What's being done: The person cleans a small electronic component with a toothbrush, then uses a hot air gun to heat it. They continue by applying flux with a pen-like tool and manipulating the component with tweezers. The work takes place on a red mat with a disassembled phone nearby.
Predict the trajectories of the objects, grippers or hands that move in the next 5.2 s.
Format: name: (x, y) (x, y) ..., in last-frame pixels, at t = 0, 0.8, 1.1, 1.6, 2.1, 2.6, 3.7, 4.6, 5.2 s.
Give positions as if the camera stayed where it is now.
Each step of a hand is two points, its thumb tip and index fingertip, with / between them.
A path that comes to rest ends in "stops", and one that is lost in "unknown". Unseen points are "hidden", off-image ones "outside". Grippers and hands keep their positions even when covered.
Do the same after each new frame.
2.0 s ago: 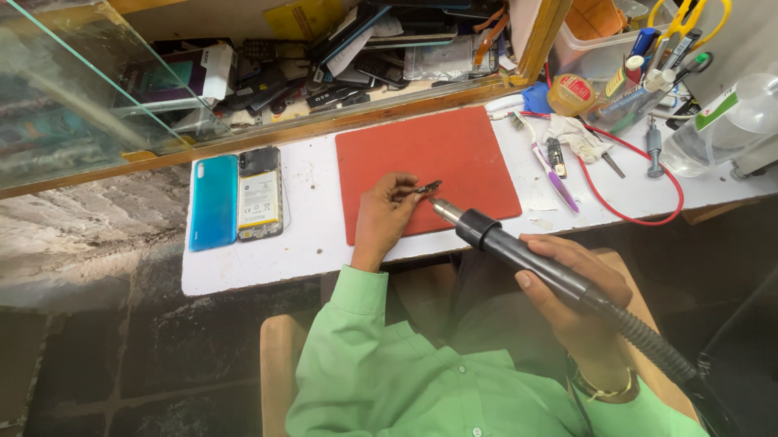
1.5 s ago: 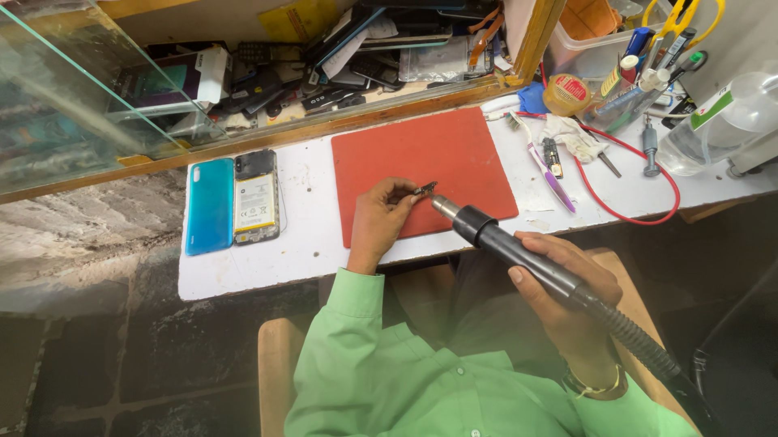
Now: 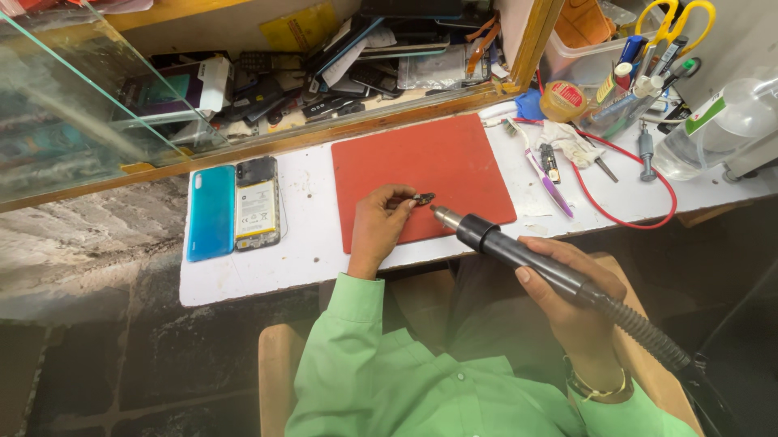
black hot air gun: (515, 255) (505, 258) (496, 256) (495, 254) (504, 251) (502, 252) (504, 253) (492, 261) (500, 255)
left hand: (412, 201)/(413, 193) (391, 196)/(393, 188) (385, 197)/(389, 188) (390, 197)/(396, 186) (391, 200)/(399, 186) (397, 199)/(402, 186) (414, 208)/(416, 198) (386, 205)/(399, 179) (384, 205)/(398, 180)
right hand: (522, 269)/(531, 241) (511, 278)/(521, 247) (497, 274)/(506, 244) (492, 273)/(502, 244) (501, 267)/(513, 240) (501, 267)/(511, 241) (506, 270)/(518, 242) (495, 277)/(503, 248) (499, 274)/(510, 245)

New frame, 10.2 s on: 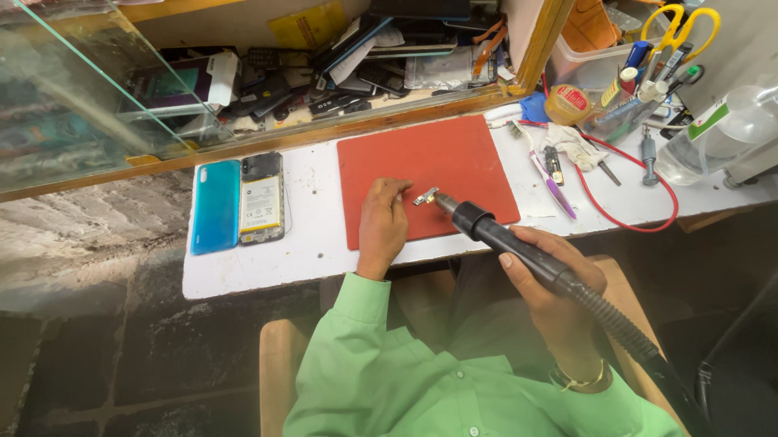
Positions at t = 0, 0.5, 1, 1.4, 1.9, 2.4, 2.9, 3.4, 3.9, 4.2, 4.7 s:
black hot air gun: (508, 243) (499, 249) (504, 242) (501, 252) (492, 251) (502, 248) (505, 249) outside outside outside hidden
left hand: (397, 192)/(409, 184) (394, 196)/(409, 184) (395, 197)/(409, 185) (394, 197)/(410, 184) (394, 199)/(409, 185) (394, 198)/(409, 185) (409, 202)/(412, 190) (417, 204)/(412, 200) (405, 201)/(403, 196) stops
right hand: (506, 259)/(518, 235) (497, 264)/(509, 238) (503, 255)/(514, 231) (502, 266)/(512, 241) (492, 268)/(503, 242) (498, 262)/(508, 237) (504, 263)/(515, 236) outside outside outside outside

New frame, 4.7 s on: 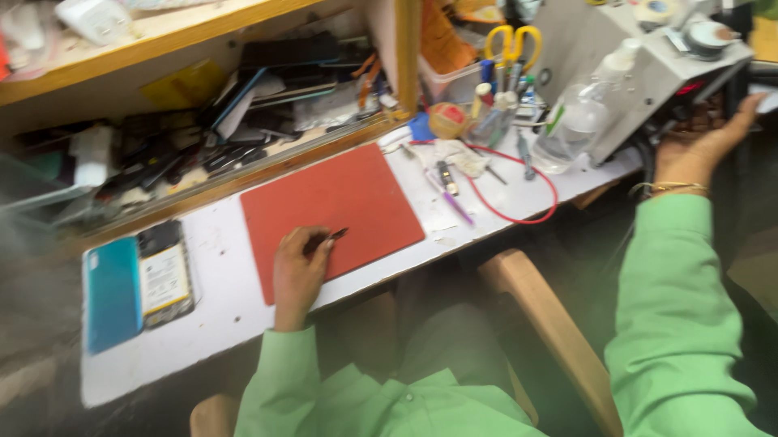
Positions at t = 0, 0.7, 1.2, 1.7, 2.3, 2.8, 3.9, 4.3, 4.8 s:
small circuit board: (337, 234) (335, 228) (343, 223) stops
right hand: (763, 83)/(720, 80) (410, 233)/(406, 213) (355, 220)/(353, 222) (356, 221)/(353, 221) (359, 228)/(352, 217) (359, 230)/(352, 218) (362, 223)/(352, 212) stops

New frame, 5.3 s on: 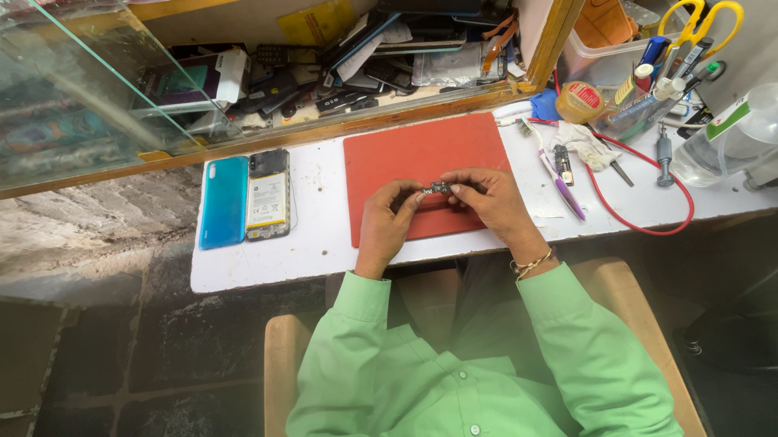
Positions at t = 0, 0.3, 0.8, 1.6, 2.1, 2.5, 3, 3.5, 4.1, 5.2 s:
small circuit board: (436, 188) (436, 188) (436, 189) (435, 189) (433, 190) (428, 201) (440, 182) (424, 187) stops
left hand: (421, 195)/(420, 189) (421, 195)/(420, 188) (417, 193)/(419, 189) (416, 194)/(419, 189) (415, 193)/(418, 189) (423, 184)/(430, 181) (436, 188)/(433, 177) (424, 185)/(423, 177) stops
right hand: (455, 188)/(444, 180) (455, 188)/(443, 180) (456, 187)/(443, 179) (451, 192)/(444, 182) (449, 194)/(443, 182) (443, 198)/(439, 189) (449, 184)/(447, 175) (460, 198)/(454, 187) (665, 219)/(663, 210) (645, 200)/(650, 187)

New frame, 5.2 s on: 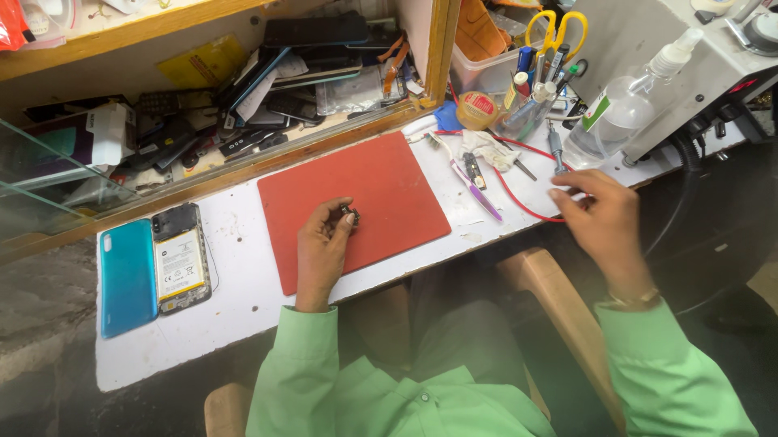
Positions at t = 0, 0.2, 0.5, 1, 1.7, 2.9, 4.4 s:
small circuit board: (349, 215) (349, 216) (350, 217) (349, 217) (354, 215) (368, 223) (378, 225)
silver craft knife: hidden hidden hidden (543, 58) (605, 29) (433, 230) (436, 224)
dark metal tweezers: (524, 169) (509, 161) (489, 150) (506, 177) stops
crumpled white cloth: (489, 149) (489, 149) (466, 146) (475, 149) stops
left hand: (350, 217)/(350, 200) (351, 217)/(351, 201) (351, 217)/(352, 202) (353, 216)/(350, 199) (350, 211)/(342, 204) (358, 221)/(362, 213) (363, 222)/(364, 216)
right hand: (555, 189)/(557, 177) (515, 181)/(510, 166) (498, 180)/(486, 171) (542, 65)/(547, 45) (579, 44)/(594, 33) (400, 228)/(395, 214) (395, 222)/(391, 213)

